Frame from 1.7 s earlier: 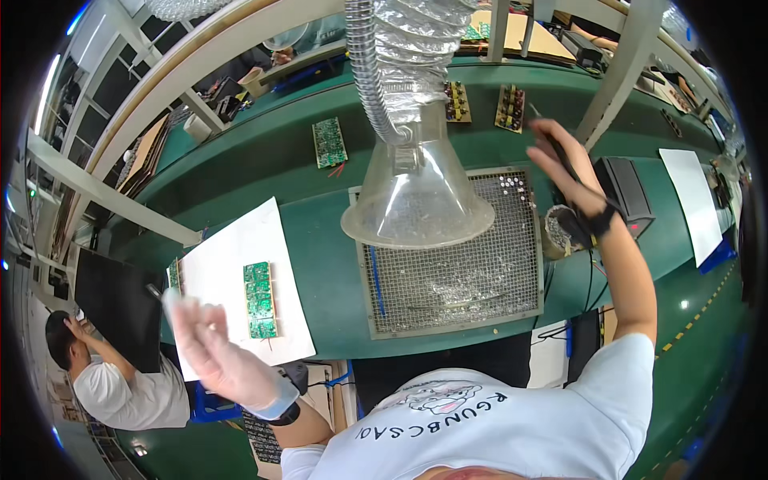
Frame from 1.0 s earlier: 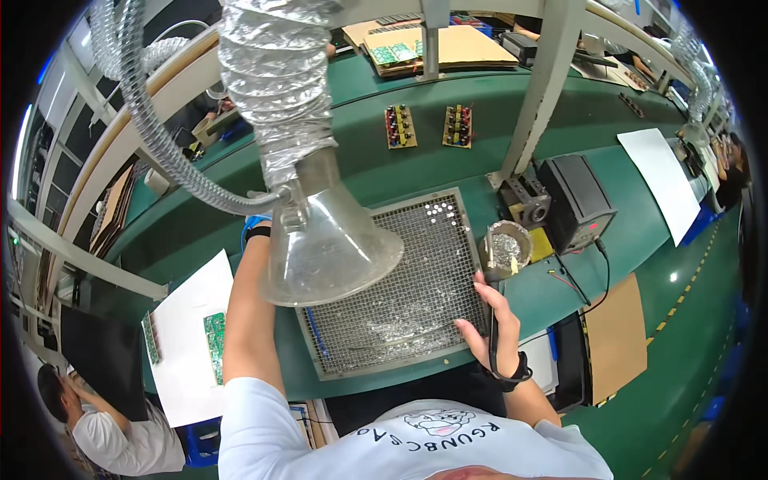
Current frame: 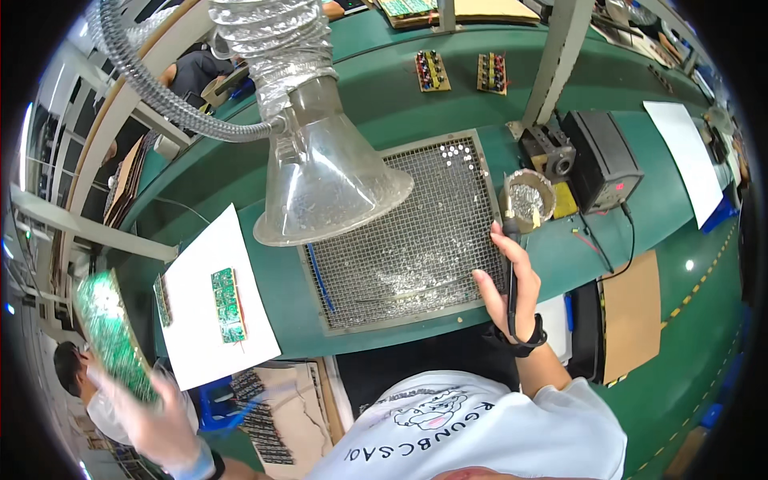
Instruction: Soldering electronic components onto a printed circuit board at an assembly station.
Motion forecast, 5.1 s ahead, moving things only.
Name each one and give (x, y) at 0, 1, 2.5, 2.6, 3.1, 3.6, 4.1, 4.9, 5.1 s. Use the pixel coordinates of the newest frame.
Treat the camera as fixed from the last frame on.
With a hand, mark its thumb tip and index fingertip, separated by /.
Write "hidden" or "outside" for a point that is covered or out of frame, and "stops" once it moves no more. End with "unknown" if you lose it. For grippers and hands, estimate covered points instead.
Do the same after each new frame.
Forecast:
black-handled soldering iron: (511, 234) (483, 245) (514, 243) (513, 239) (510, 245) (508, 246) (506, 246) (493, 255) (503, 247)
green four-board circuit panel with red leads: (114, 334) (399, 271) stops
thin silver solder wire: (182, 206) (182, 206) (397, 295) (390, 292) (415, 283) (407, 289) (407, 299) (437, 309) (435, 314)
left hand: (134, 375)/(90, 364) (367, 307)/(340, 247) (392, 311)/(399, 297) (386, 304)/(388, 290) (404, 293)/(408, 279) (394, 301)/(401, 282) (388, 313)/(395, 301) (421, 321)/(428, 309) (411, 320)/(425, 308)
right hand: (479, 271)/(496, 233) (461, 280)/(468, 251) (484, 282)/(512, 261) (490, 274)/(517, 253) (493, 278)/(508, 255) (488, 282)/(507, 259) (496, 279)/(506, 255) (469, 305)/(489, 275) (480, 296)/(505, 264)

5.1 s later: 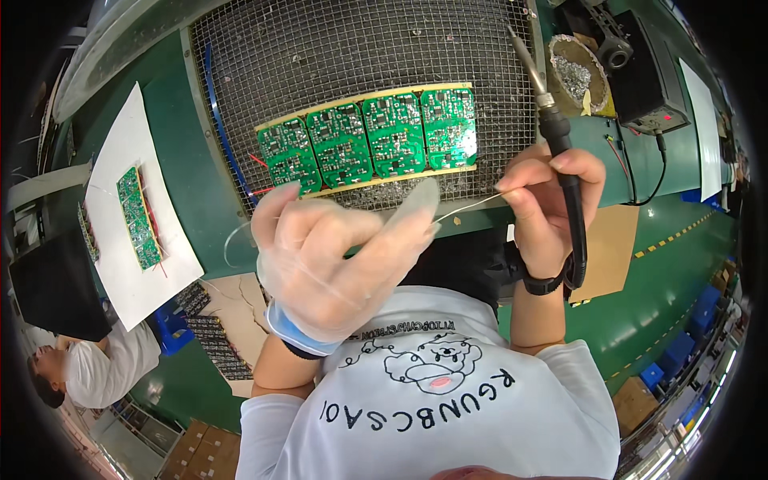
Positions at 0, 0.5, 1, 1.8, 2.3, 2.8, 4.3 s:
black-handled soldering iron: (556, 130) (562, 125) (562, 127) (562, 127) (561, 128) (560, 127) (456, 216)
thin silver solder wire: (437, 221) (367, 175) (356, 183) (327, 175) (358, 209) (320, 201) (285, 190)
left hand: (387, 223)/(417, 208) (334, 197)/(346, 174) (324, 210)/(338, 185) (313, 203)/(313, 180) (327, 227)/(339, 215) (298, 227)/(302, 209) (277, 216)/(268, 195)
right hand: (504, 196)/(555, 156) (520, 175)/(567, 144) (523, 174)/(565, 146) unknown

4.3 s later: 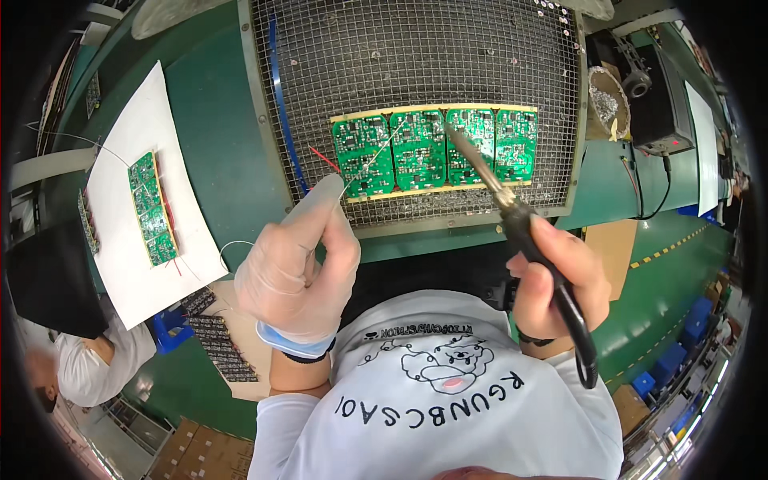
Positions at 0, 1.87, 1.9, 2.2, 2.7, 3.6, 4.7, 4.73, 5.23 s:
black-handled soldering iron: (520, 226) (625, 156) (629, 161) (625, 158) (621, 163) (597, 170) (582, 159) stops
thin silver solder wire: (346, 188) (346, 190) (346, 190) (346, 190) (345, 189) (369, 187) (358, 189) (357, 190) (348, 188)
left hand: (330, 215)/(331, 192) (327, 211)/(328, 197) (326, 211)/(326, 197) (326, 209)/(329, 194) (324, 211)/(329, 194) (350, 209)/(354, 188) (338, 214)/(340, 191) (336, 216)/(339, 193) (324, 214)/(328, 193)
right hand: (520, 263)/(540, 214) (626, 184)/(633, 164) (625, 184)/(634, 165) (616, 182)/(627, 161) (609, 185)/(620, 164) (594, 207)/(607, 174) (574, 204)/(581, 171) (575, 205)/(582, 172) (566, 198)/(576, 172)

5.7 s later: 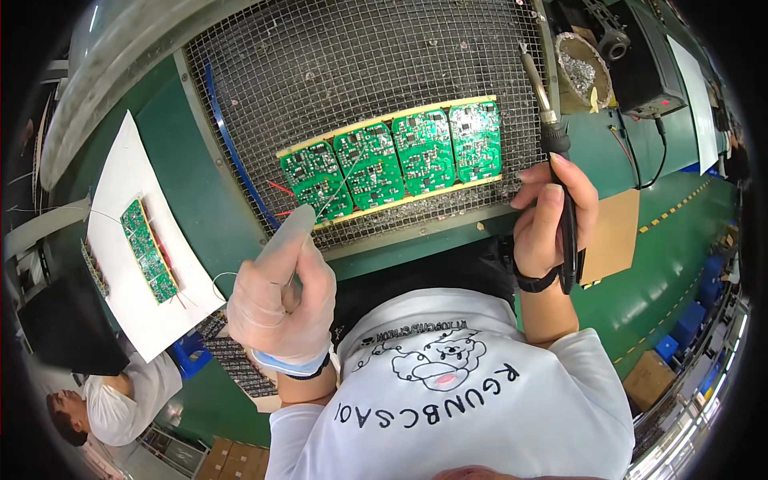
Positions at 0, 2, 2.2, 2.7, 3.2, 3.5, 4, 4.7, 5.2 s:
black-handled soldering iron: (554, 140) (557, 137) (558, 136) (443, 238) (426, 235) (427, 238) (423, 238) (484, 237) (612, 137)
thin silver solder wire: (317, 216) (338, 227) (328, 226) (314, 226) (313, 228) (314, 228) (316, 228) (310, 230) (318, 228)
left hand: (298, 239)/(296, 222) (321, 251)/(320, 232) (310, 254)/(307, 238) (303, 256)/(297, 241) (292, 250)/(294, 241) (294, 252)/(293, 242) stops
right hand: (548, 189)/(553, 151) (555, 183)/(557, 147) (557, 180)/(559, 145) (458, 291)/(449, 253) (446, 280)/(438, 248) (445, 282)/(438, 252) (445, 277)/(432, 260) (484, 290)/(477, 257) (607, 164)/(615, 139)

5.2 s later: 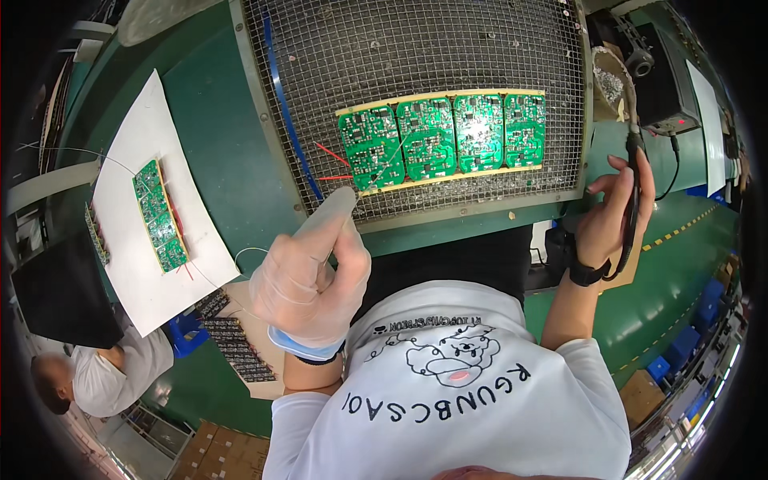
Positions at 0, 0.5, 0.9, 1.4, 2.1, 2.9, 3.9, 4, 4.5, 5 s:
black-handled soldering iron: (634, 146) (627, 167) (613, 178) (609, 178) (570, 195) (631, 156) (429, 199) (425, 202) (410, 210) (666, 187)
thin silver solder wire: (359, 198) (395, 193) (393, 193) (364, 196) (332, 203) (323, 198) (324, 188) (324, 187) (325, 186) (301, 195)
left hand: (333, 224)/(335, 208) (370, 217)/(379, 191) (369, 214)/(379, 191) (344, 221)/(346, 200) (315, 227)/(315, 208) (307, 225)/(301, 209) (310, 213)/(305, 198) (310, 212)/(306, 197) (312, 211)/(306, 200) (291, 224)/(282, 213)
right hand: (627, 171)/(636, 148) (626, 204)/(632, 176) (615, 218)/(622, 184) (613, 216)/(618, 186) (586, 236)/(587, 202) (642, 194)/(640, 163) (445, 245)/(434, 207) (443, 248)/(431, 209) (426, 252)/(411, 220) (646, 205)/(654, 175)

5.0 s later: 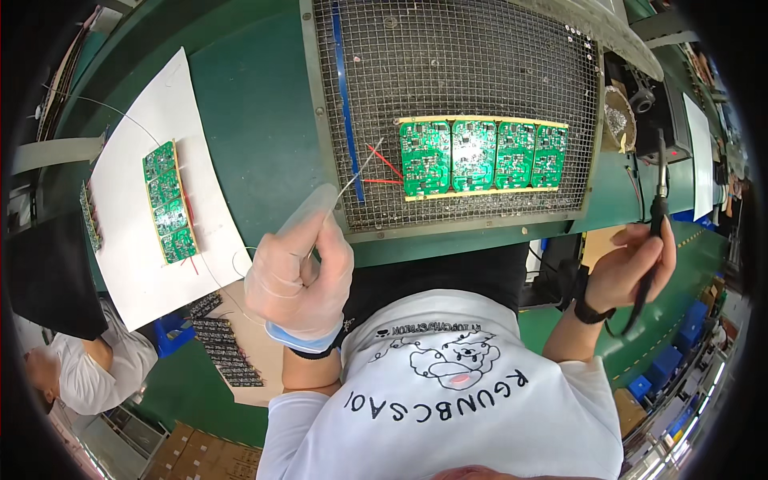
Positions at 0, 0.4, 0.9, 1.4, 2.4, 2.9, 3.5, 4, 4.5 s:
black-handled soldering iron: (659, 210) (614, 205) (475, 208) (464, 215) (453, 226) (438, 223) (623, 205) (626, 172) (634, 179)
thin silver solder wire: (340, 194) (367, 186) (368, 187) (372, 186) (366, 186) (364, 184) (344, 197) (354, 195) (367, 177)
left hand: (323, 222)/(321, 210) (349, 208)/(351, 191) (350, 208)/(350, 197) (357, 204)/(358, 189) (353, 205)/(353, 186) (349, 202)/(349, 186) (331, 214)/(329, 199) (338, 217)/(337, 208) (350, 199)/(350, 185)
right hand: (642, 225)/(649, 200) (617, 231)/(631, 205) (481, 246)/(478, 222) (469, 248)/(471, 223) (455, 262)/(459, 238) (434, 259)/(433, 229) (619, 238)/(624, 213) (623, 194)/(633, 176) (627, 202)/(639, 183)

